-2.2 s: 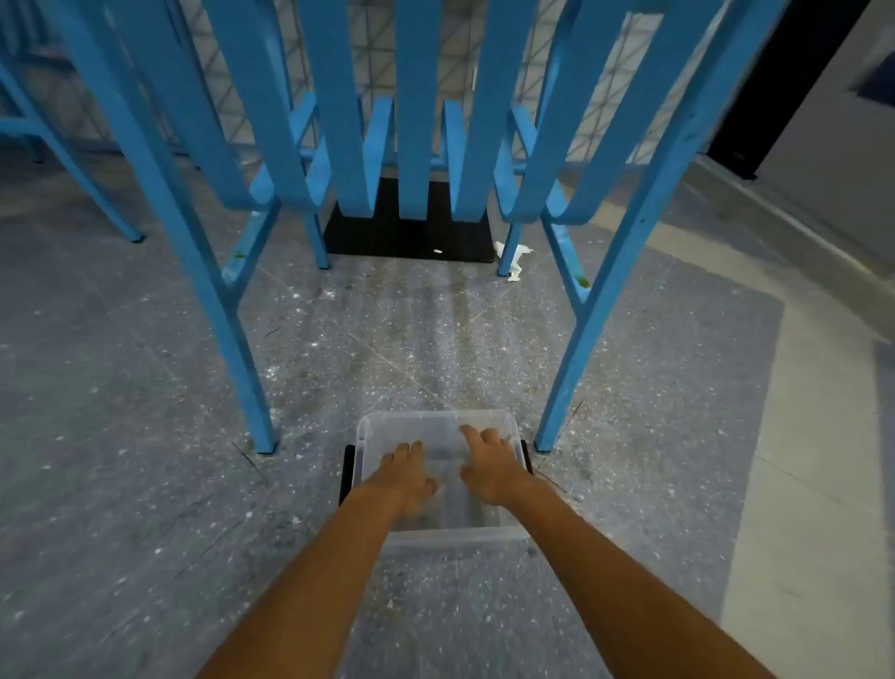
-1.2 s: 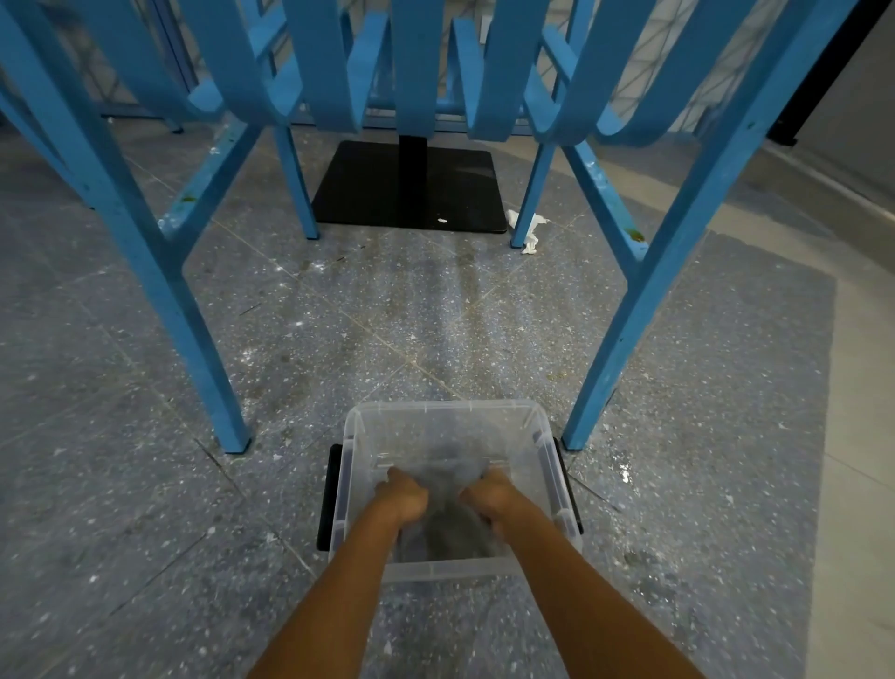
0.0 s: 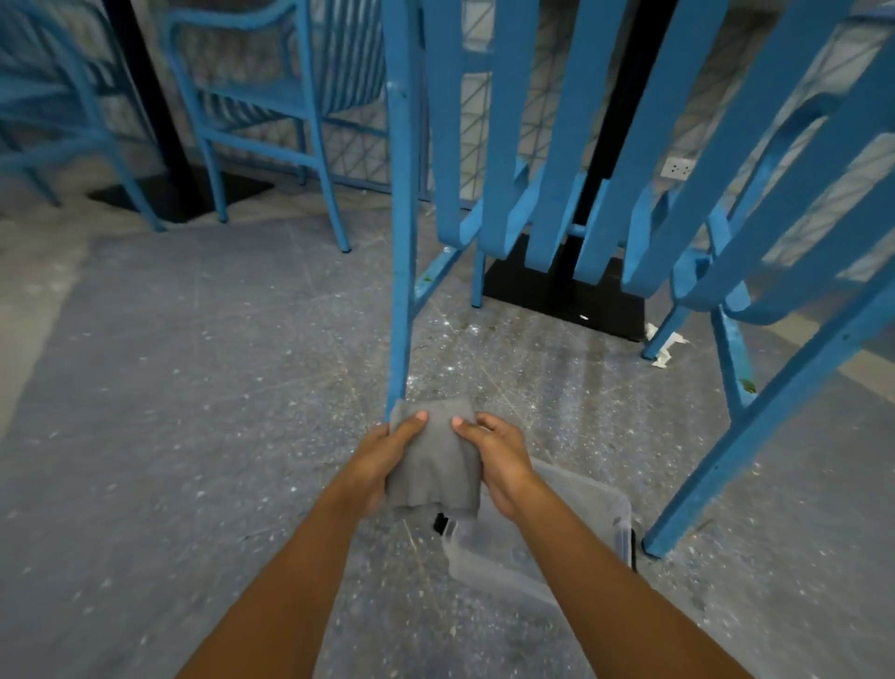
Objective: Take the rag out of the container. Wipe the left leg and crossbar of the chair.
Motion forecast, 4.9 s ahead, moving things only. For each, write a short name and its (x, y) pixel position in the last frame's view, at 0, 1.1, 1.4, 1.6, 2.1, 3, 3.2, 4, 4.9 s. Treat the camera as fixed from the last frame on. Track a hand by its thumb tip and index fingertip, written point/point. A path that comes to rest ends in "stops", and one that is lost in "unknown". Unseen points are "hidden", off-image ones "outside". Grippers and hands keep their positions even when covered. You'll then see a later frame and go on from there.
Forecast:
gray cleaning rag: (435, 456) (351, 328) (314, 303) (315, 296) (339, 286) (366, 247) (384, 229) (437, 203) (474, 206)
left hand: (427, 416)/(432, 425) (363, 297)/(368, 305) (335, 272)/(341, 281) (338, 267)/(340, 276) (354, 252)/(363, 266) (377, 232)/(383, 242) (394, 214)/(403, 227) (445, 190)/(454, 199) (478, 208)/(493, 214)
right hand: (450, 421)/(448, 421) (395, 312)/(402, 305) (365, 287)/(373, 284) (366, 282)/(383, 284) (378, 275)/(402, 273) (387, 278)/(395, 272) (386, 277)/(394, 271) (407, 258)/(411, 260) (404, 260)/(406, 253)

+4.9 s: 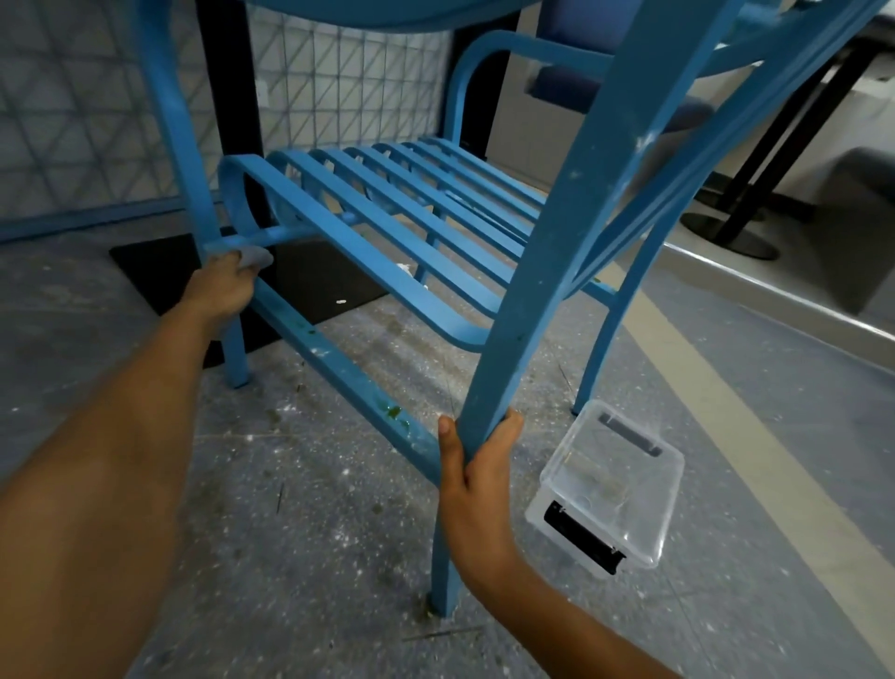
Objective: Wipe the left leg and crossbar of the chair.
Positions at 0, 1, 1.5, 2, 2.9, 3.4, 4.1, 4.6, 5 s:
gray cleaning rag: (252, 260) (255, 260) (272, 282) (287, 311) (306, 315) (323, 329) (346, 350) (370, 385) (373, 363)
left hand: (256, 259)/(270, 255) (255, 265)/(277, 267) (277, 274)/(289, 271) (297, 301)/(299, 300) (302, 310)/(308, 293) (320, 328)/(321, 313) (345, 349)/(338, 345) (373, 386)/(366, 358) (367, 363)/(375, 351)

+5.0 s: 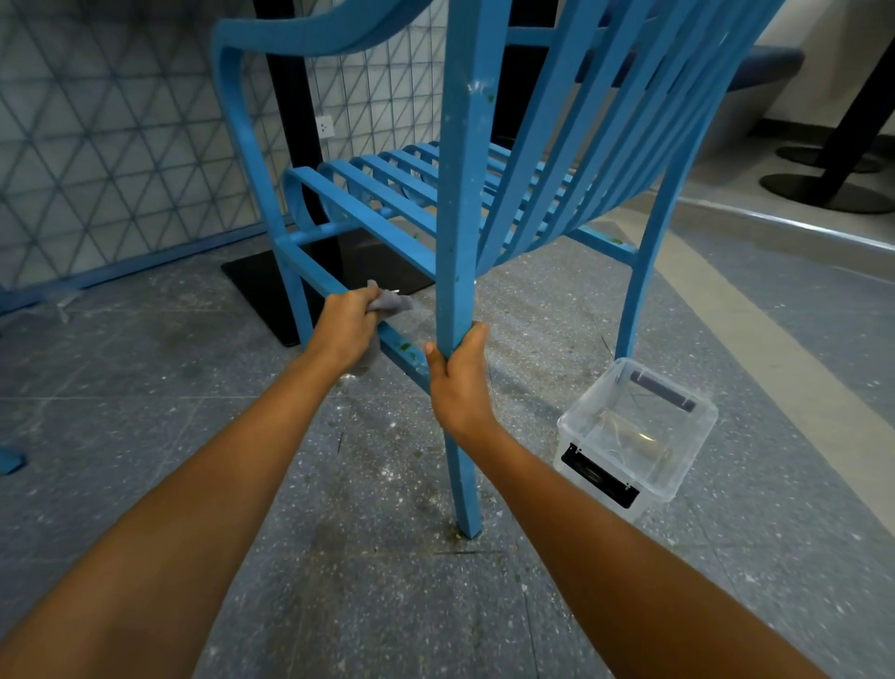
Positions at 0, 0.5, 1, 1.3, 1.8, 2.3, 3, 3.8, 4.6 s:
gray cleaning rag: (383, 305) (411, 344) (421, 346) (427, 357) (424, 364) (424, 377) (438, 416) (523, 308) outside
left hand: (377, 304)/(386, 298) (410, 346)/(412, 346) (405, 349)/(417, 350) (421, 363)/(426, 364) (431, 372)/(431, 375) (429, 382)/(425, 388) (452, 407)/(460, 382) (432, 376)/(437, 372) (419, 385)/(429, 380)
right hand: (429, 341)/(449, 332) (430, 342)/(449, 335) (446, 366)/(454, 324) (454, 378)/(460, 331) (456, 379)/(459, 334) (461, 379)/(459, 333) (424, 425)/(442, 383) (536, 267)/(533, 277) outside

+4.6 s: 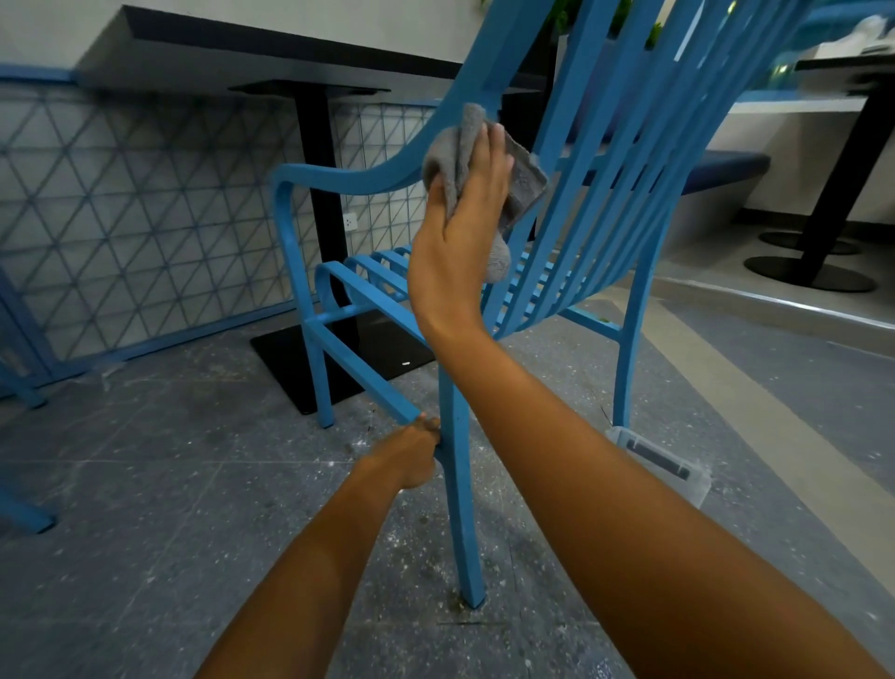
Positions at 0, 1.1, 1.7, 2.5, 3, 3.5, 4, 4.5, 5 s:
gray cleaning rag: (482, 179) (463, 247) (473, 258) (469, 335) (454, 366) (461, 383) (451, 423) (452, 437) (451, 464)
left hand: (424, 447)/(434, 443) (426, 449)/(441, 436) (427, 452)/(441, 433) (425, 451)/(445, 411) (429, 460)/(442, 415) (427, 464)/(441, 415) stops
right hand: (441, 177)/(493, 130) (457, 298)/(455, 220) (476, 304)/(480, 230) (476, 378)/(476, 308) (464, 410)/(453, 341) (471, 418)/(468, 358) (460, 456)/(459, 398) (461, 469)/(456, 412) (459, 495)/(455, 441)

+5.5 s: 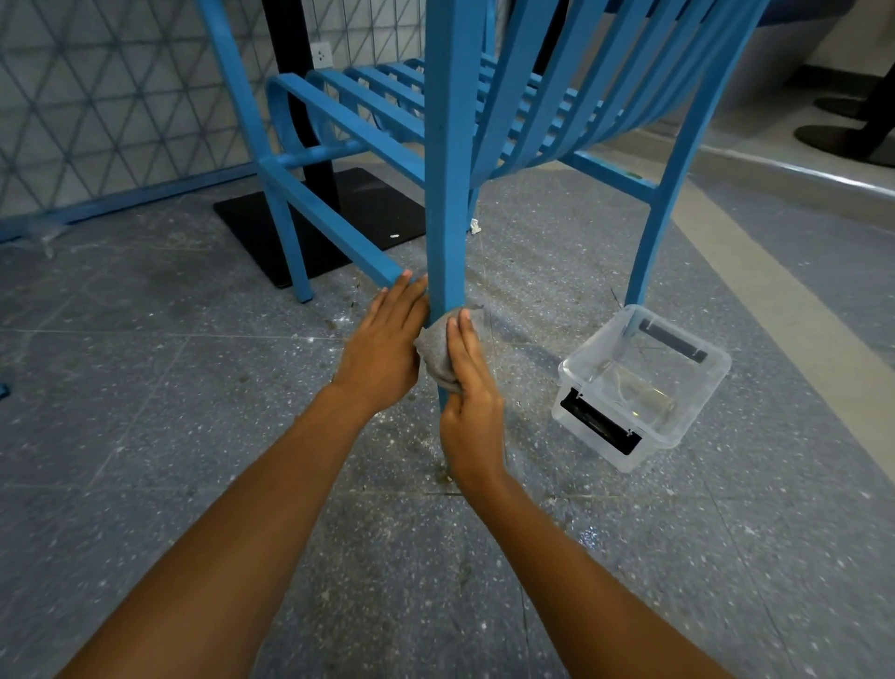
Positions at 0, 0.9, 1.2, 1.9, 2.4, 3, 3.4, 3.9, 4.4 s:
gray cleaning rag: (443, 349) (451, 389) (449, 406) (448, 401) (449, 429) (451, 438) (456, 452) (454, 451) (456, 465)
right hand: (458, 387)/(457, 318) (471, 421)/(467, 362) (461, 446)/(463, 383) (447, 448)/(457, 379) (455, 477)/(462, 406) (457, 477)/(470, 415) (465, 484)/(472, 430) (454, 491)/(469, 431) (465, 500)/(474, 441)

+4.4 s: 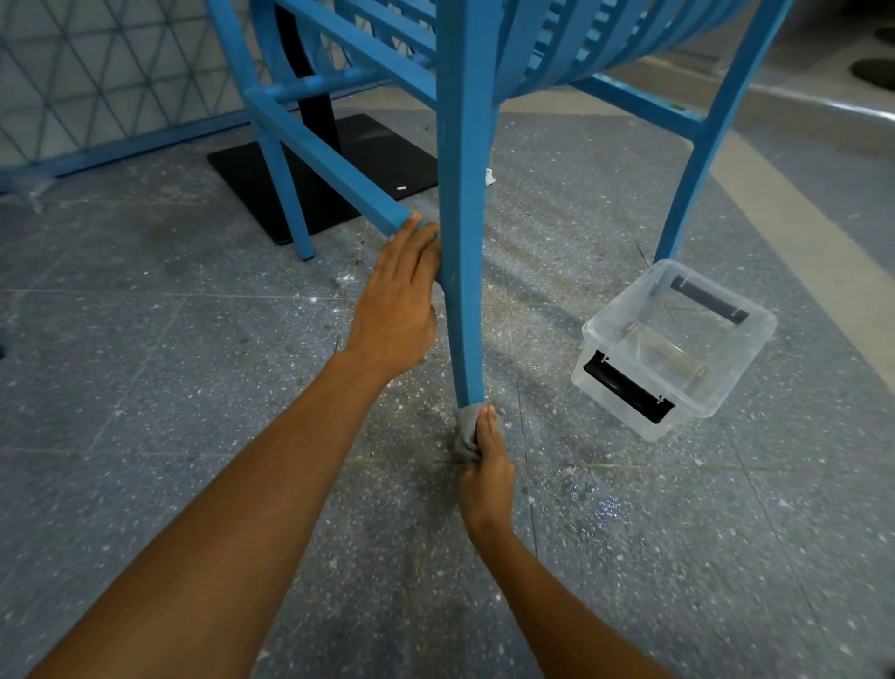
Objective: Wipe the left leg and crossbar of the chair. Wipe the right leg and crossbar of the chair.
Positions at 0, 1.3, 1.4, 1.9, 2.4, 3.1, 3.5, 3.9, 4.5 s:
gray cleaning rag: (470, 433) (490, 435) (510, 438) (651, 351) (888, 183) outside outside outside outside
left hand: (422, 293)/(433, 225) (417, 328)/(419, 254) (429, 369)/(448, 319) (672, 370)/(628, 294) (877, 169)/(889, 175) outside outside outside outside
right hand: (480, 469)/(489, 407) (503, 434)/(486, 415) (518, 424)/(501, 411) (644, 327)/(627, 332) outside outside outside outside outside/(822, 12)

